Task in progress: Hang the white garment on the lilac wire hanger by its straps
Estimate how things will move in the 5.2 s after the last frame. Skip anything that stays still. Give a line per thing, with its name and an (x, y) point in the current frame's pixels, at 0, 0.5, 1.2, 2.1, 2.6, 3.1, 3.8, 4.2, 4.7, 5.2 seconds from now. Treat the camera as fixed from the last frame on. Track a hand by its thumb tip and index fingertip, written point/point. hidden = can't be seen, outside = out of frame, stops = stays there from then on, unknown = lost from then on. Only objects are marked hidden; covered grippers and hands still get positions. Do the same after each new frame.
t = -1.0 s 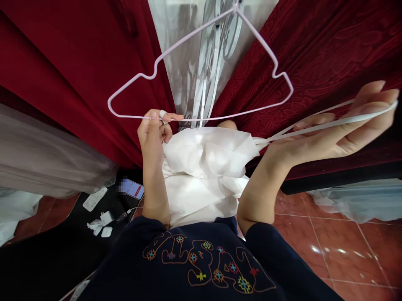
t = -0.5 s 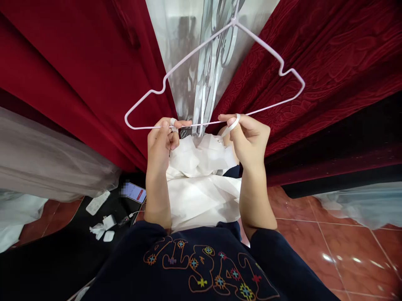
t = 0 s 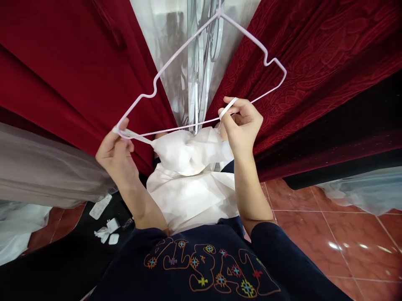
lilac wire hanger: (206, 82) (208, 82) (202, 77) (206, 78) (206, 79) (206, 78) (194, 78) (200, 79) (204, 78) (211, 77)
white strappy garment: (193, 176) (195, 177) (203, 173) (203, 175) (195, 178) (192, 176) (195, 175) (198, 174) (199, 175) (194, 175)
left hand: (128, 133)/(123, 121) (159, 107)/(152, 103) (98, 103)/(128, 127) (104, 107)/(135, 130) (165, 125)/(174, 130) (122, 109)/(139, 110) (144, 110)/(161, 127) (144, 109)/(157, 130) (150, 110)/(162, 130) (128, 125)/(131, 117)
right hand: (220, 110)/(222, 101) (221, 114)/(225, 103) (281, 108)/(304, 95) (262, 103)/(264, 93) (200, 122)/(193, 125) (201, 125)/(194, 127) (231, 122)/(232, 123) (289, 89)/(280, 85) (261, 112)/(257, 112) (227, 113)/(222, 115)

